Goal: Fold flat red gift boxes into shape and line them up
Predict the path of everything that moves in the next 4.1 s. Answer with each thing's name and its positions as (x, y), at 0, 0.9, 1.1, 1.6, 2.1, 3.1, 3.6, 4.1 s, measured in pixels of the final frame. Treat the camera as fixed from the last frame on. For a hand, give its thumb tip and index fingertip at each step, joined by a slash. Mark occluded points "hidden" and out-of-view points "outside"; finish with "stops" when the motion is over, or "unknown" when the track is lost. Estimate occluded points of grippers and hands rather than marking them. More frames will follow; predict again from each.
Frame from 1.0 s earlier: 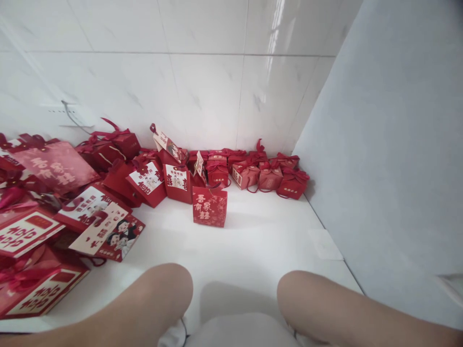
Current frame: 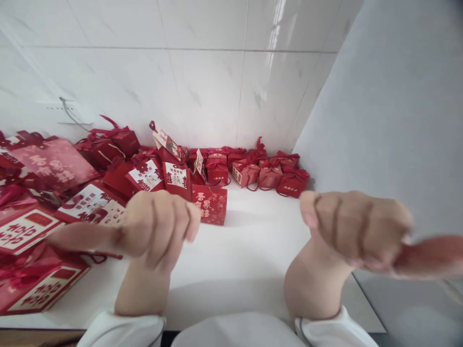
red floral gift box with gold characters: (211, 206) (217, 213) (217, 213) (218, 212) (221, 212) (223, 210) (211, 227) (212, 231)
left hand: (68, 243)/(144, 254) (211, 202)/(203, 203) (211, 202)/(203, 203) (211, 201)/(207, 202) (214, 201)/(214, 201) (215, 171)/(217, 175) (219, 183)/(216, 192) (221, 187)/(217, 196)
right hand: (412, 236)/(339, 257) (233, 191)/(223, 189) (237, 194)/(228, 193) (237, 193)/(235, 189) (221, 181)/(215, 181) (230, 168)/(232, 174) (235, 175)/(235, 172) (235, 173)/(239, 174)

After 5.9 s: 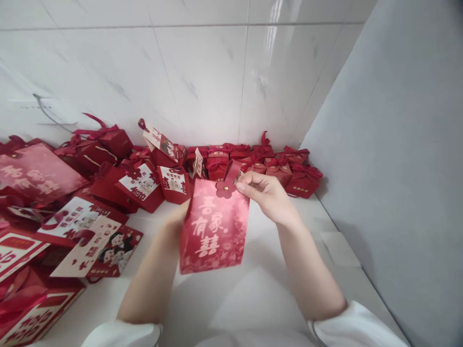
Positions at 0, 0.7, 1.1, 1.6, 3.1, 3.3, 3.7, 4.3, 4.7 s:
red floral gift box with gold characters: (214, 225) (211, 230) (202, 231) (210, 212) (232, 197) (232, 198) (233, 196) (235, 198) (237, 205)
right hand: (238, 186)/(242, 192) (239, 196)/(241, 192) (241, 208)/(244, 201) (238, 182)/(236, 174) (247, 196)/(247, 204) (247, 197)/(248, 205) (247, 198)/(241, 199) (251, 201)/(244, 201) (249, 203)/(250, 196)

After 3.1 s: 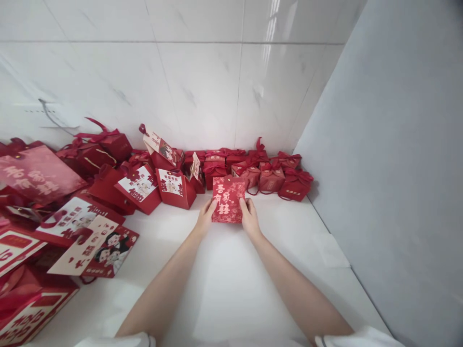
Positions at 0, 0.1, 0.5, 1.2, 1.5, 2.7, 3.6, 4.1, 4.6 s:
left hand: (216, 200)/(220, 198) (217, 202)/(221, 199) (218, 205)/(221, 201) (217, 207)/(219, 205) (222, 215)/(217, 209) (219, 217)/(218, 221) (225, 216)/(222, 215) (222, 214)/(223, 202) (220, 214)/(220, 215)
right hand: (241, 199)/(242, 207) (241, 200)/(243, 208) (242, 201)/(236, 202) (245, 203)/(239, 204) (243, 206)/(245, 199) (234, 217)/(235, 216) (231, 214)/(237, 211) (235, 212)/(235, 204) (234, 217)/(234, 218)

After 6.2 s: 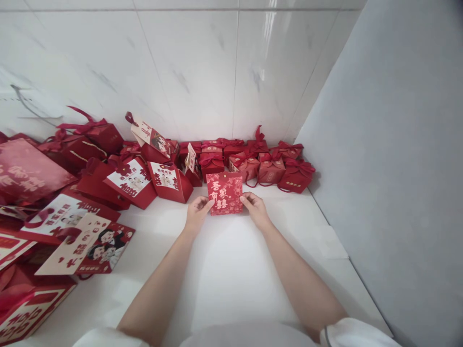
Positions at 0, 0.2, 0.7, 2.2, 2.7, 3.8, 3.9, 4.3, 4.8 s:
red floral gift box with gold characters: (225, 193) (229, 192) (229, 188) (227, 194) (225, 196) (223, 191) (225, 189) (222, 199) (221, 205)
left hand: (215, 201)/(210, 203) (220, 207)/(214, 210) (214, 201)/(209, 200) (226, 216)/(217, 190) (215, 210)/(217, 191) (221, 214)/(215, 190) (212, 212)/(209, 187) (212, 223)/(198, 186) (220, 213)/(208, 198)
right hand: (241, 196)/(242, 199) (246, 193)/(246, 197) (243, 199)/(244, 207) (237, 207)/(241, 218) (231, 212)/(235, 220) (232, 209)/(232, 216) (234, 205)/(235, 214) (240, 203)/(242, 215) (247, 206)/(243, 188)

